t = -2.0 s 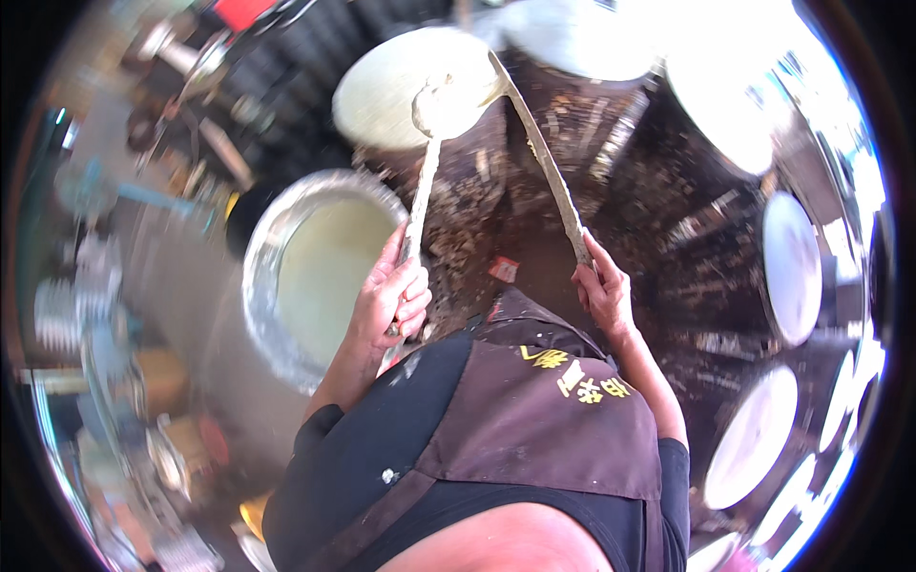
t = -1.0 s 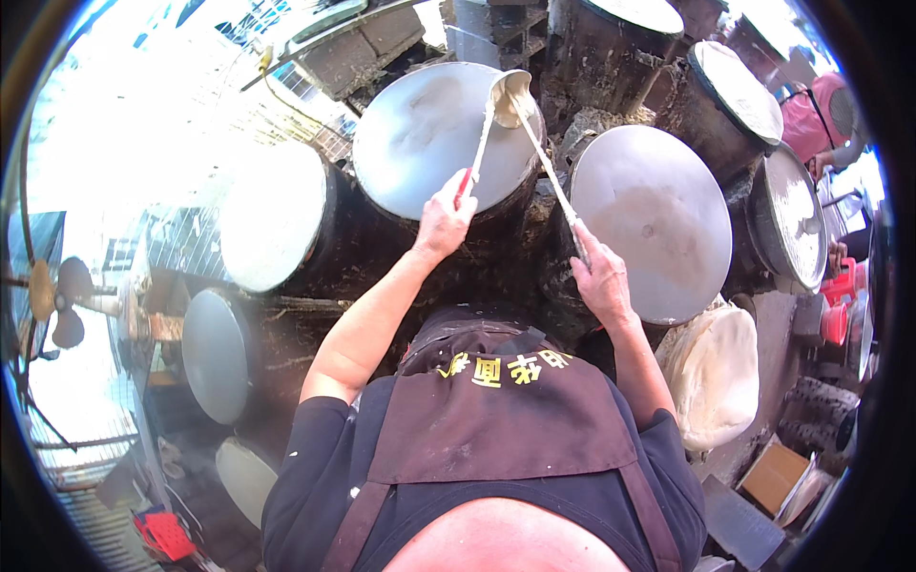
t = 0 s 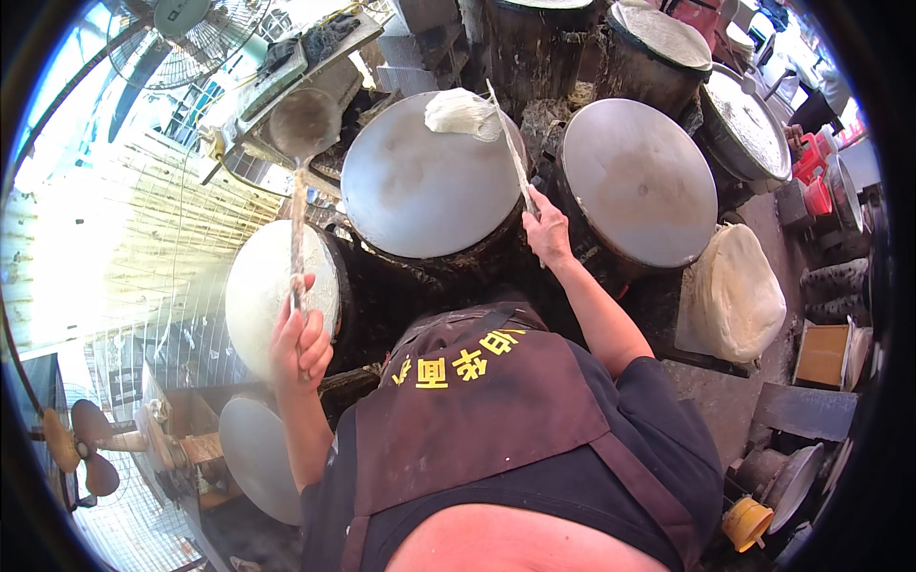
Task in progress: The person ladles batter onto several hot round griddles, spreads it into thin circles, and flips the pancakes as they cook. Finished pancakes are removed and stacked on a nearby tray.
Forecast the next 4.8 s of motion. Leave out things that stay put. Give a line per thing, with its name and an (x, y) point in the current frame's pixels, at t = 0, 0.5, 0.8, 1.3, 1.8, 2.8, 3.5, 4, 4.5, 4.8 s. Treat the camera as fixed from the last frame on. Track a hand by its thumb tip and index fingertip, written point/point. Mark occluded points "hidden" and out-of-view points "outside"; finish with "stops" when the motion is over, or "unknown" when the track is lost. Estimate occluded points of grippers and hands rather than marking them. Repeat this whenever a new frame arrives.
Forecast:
long-handled metal ladle: (299, 186) (226, 240) (219, 252) (246, 245) (266, 230) (284, 230) (287, 231) (267, 236) (295, 233) (309, 233)
long flat batter spreader: (514, 154) (473, 133) (492, 122) (459, 117) (410, 141) (428, 125) (416, 166) (408, 151) (424, 178) (512, 170)
left hand: (293, 310)/(307, 277) (255, 394)/(269, 348) (253, 415)/(266, 366) (279, 413)/(292, 361) (315, 412)/(324, 356) (351, 418)/(359, 360) (361, 417)/(366, 357) (356, 438)/(355, 372) (367, 422)/(376, 363) (350, 413)/(365, 358)
right hand: (519, 215)/(523, 188) (492, 189)/(490, 164) (500, 171)/(495, 146) (491, 167)/(480, 142) (477, 172)/(456, 153) (487, 129)/(464, 120) (486, 145)/(465, 142) (487, 133)/(465, 132) (502, 131)/(486, 137) (584, 167)/(567, 158)

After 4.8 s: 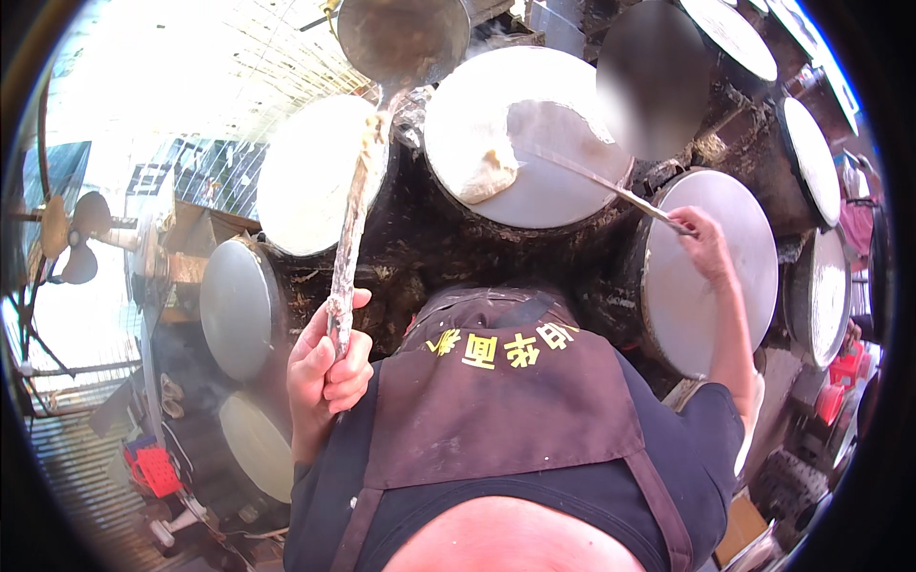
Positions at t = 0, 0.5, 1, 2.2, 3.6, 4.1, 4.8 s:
long-handled metal ladle: (372, 143) (299, 166) (340, 177) (461, 116) (477, 148) (444, 183) (442, 166)
long flat batter spreader: (608, 186) (478, 203) (543, 220) (598, 175) (583, 142) (556, 134) (603, 169)
left hand: (317, 337)/(361, 289) (247, 319)/(293, 271) (264, 305)/(318, 267) (330, 271)/(388, 241) (378, 251)/(417, 236) (363, 285)/(396, 268) (398, 239)/(417, 228)
right hand: (674, 232)/(664, 212) (487, 266)/(495, 237) (532, 291)/(546, 260) (605, 244)/(615, 217) (585, 213)/(591, 181) (567, 203)/(574, 174) (593, 236)/(605, 207)

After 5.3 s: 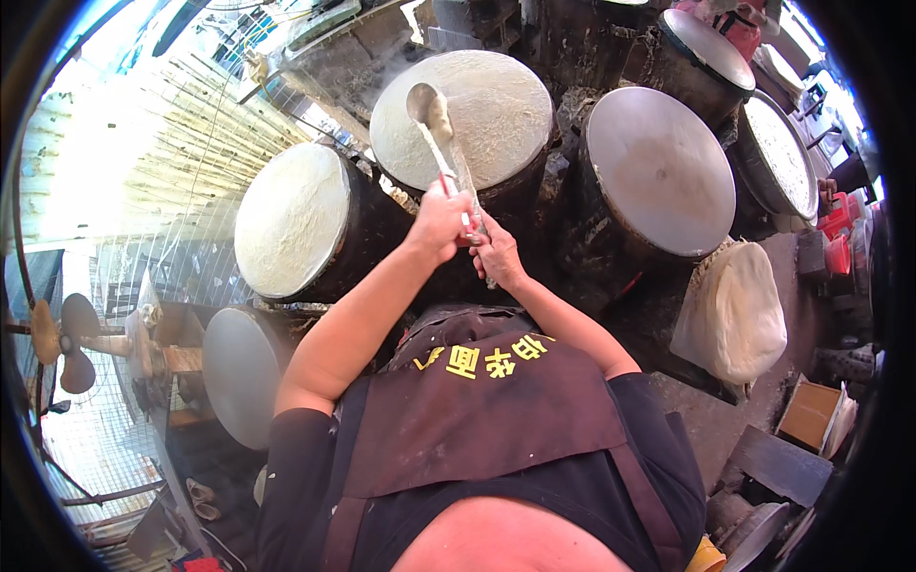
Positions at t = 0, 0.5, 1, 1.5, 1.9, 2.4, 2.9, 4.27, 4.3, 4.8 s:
long-handled metal ladle: (434, 146) (371, 210) (413, 246) (406, 245) (398, 323) (387, 511) outside outside outside outside
long flat batter spreader: (462, 179) (458, 171) (333, 325) (383, 350) (410, 426) (445, 560) outside (469, 552) (467, 563) outside
left hand: (467, 190)/(462, 185) (343, 277)/(359, 257) (382, 312)/(397, 295) (377, 334)/(390, 308) (411, 410)/(413, 375) (443, 548)/(424, 520) outside outside outside outside
right hand: (479, 241)/(477, 209) (509, 230)/(497, 200) (447, 350)/(417, 321) (622, 410)/(599, 385) (693, 355)/(654, 349) (638, 373)/(600, 375) (476, 559)/(451, 564) (517, 506)/(493, 519) (513, 515)/(488, 531) (502, 549)/(481, 553)

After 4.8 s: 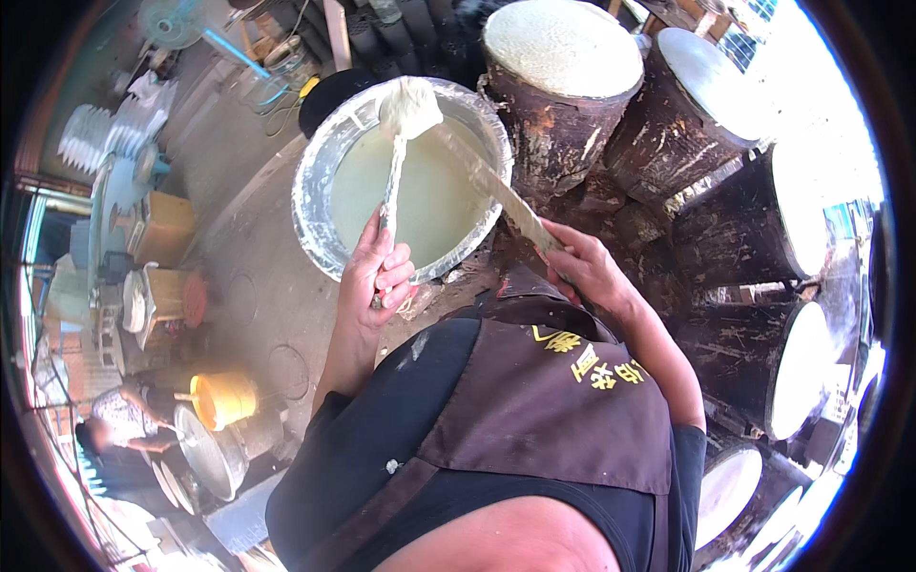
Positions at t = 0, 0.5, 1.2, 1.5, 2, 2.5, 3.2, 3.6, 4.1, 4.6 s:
long-handled metal ladle: (396, 164) (590, 121) (747, 98) (733, 41) outside outside outside outside outside outside
long flat batter spreader: (494, 186) (628, 169) (763, 155) (751, 141) (739, 120) (750, 129) (712, 79) (712, 83) (705, 66) (724, 70)
left hand: (379, 231)/(385, 201) (535, 155)/(554, 140) (737, 109)/(734, 107) (718, 51)/(722, 46) (658, 19)/(652, 8) (565, 6)/outside outside (651, 19)/outside (676, 57)/(643, 28) (687, 78)/(656, 53)
right hand: (551, 259)/(538, 225) (640, 265)/(651, 237) (755, 193)/(764, 176) (742, 190)/(751, 175) (733, 146)/(740, 138) (743, 145)/(749, 138) (716, 115)/(719, 100) (718, 111)/(717, 97) (727, 108)/(720, 91) (737, 108)/(732, 93)

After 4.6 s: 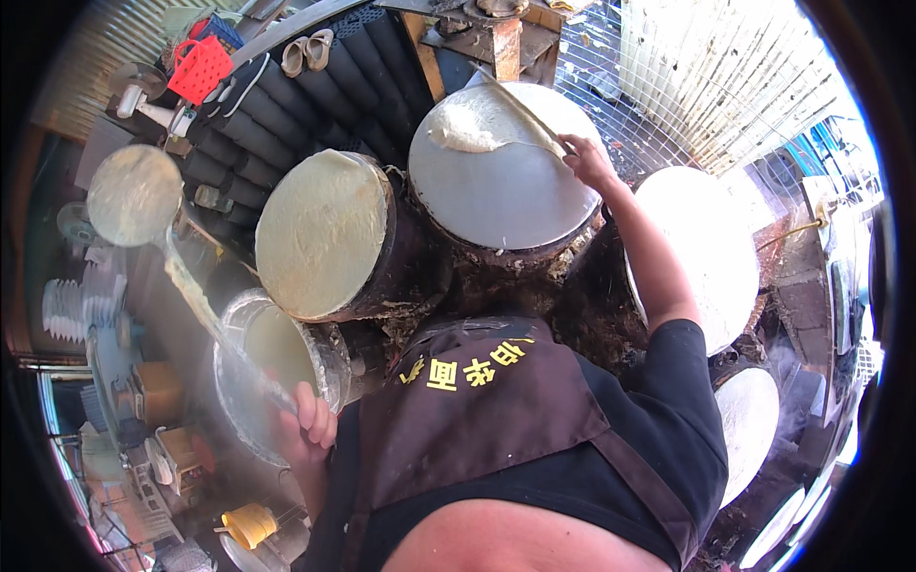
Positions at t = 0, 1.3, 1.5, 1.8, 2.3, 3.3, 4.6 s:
long-handled metal ladle: (186, 283) (216, 291) (247, 265) (291, 241) (291, 209) (346, 210) (397, 175)
long flat batter spreader: (527, 113) (497, 182) (504, 165) (562, 201) (470, 200) (569, 204) (609, 185)
left hand: (277, 419)/(271, 366) (295, 425)/(294, 369) (312, 419)/(318, 361) (323, 404)/(339, 345) (310, 363)/(326, 309) (327, 351)/(356, 306) (365, 349)/(392, 303)
right hand: (562, 160)/(549, 140) (583, 178)/(570, 174) (602, 173)/(589, 166) (656, 222)/(643, 212) (486, 260)/(487, 237) (588, 270)/(589, 249) (600, 250)/(608, 229)

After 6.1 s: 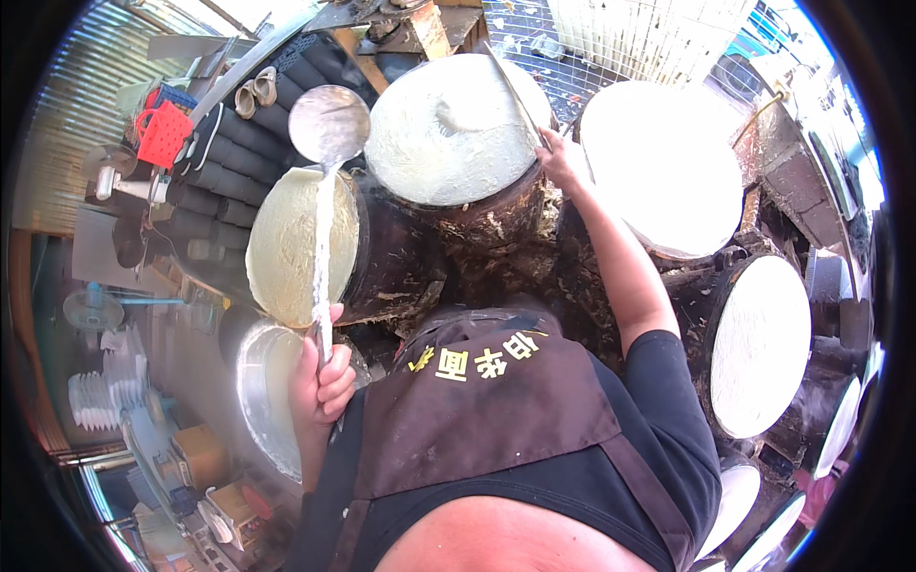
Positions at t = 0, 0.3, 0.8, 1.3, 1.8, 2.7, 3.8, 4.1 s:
long-handled metal ladle: (325, 207) (359, 204) (401, 144) (430, 182) (380, 245) (274, 355) (280, 413) (287, 414)
long flat batter spreader: (518, 103) (492, 143) (503, 173) (465, 181) (474, 183) (442, 230) (328, 454) (334, 458)
left hand: (302, 338)/(335, 307) (332, 294)/(360, 276) (405, 202)/(406, 196) (418, 213)/(436, 211) (346, 318)/(381, 295) (282, 427)/(297, 402) (303, 457)/(308, 441) (311, 460)/(316, 444)
right hand: (538, 152)/(535, 128) (544, 180)/(529, 154) (529, 239)/(529, 209) (508, 252)/(506, 218) (550, 247)/(525, 219) (512, 300)/(489, 268) (332, 192)/(322, 161) (326, 155)/(330, 144)

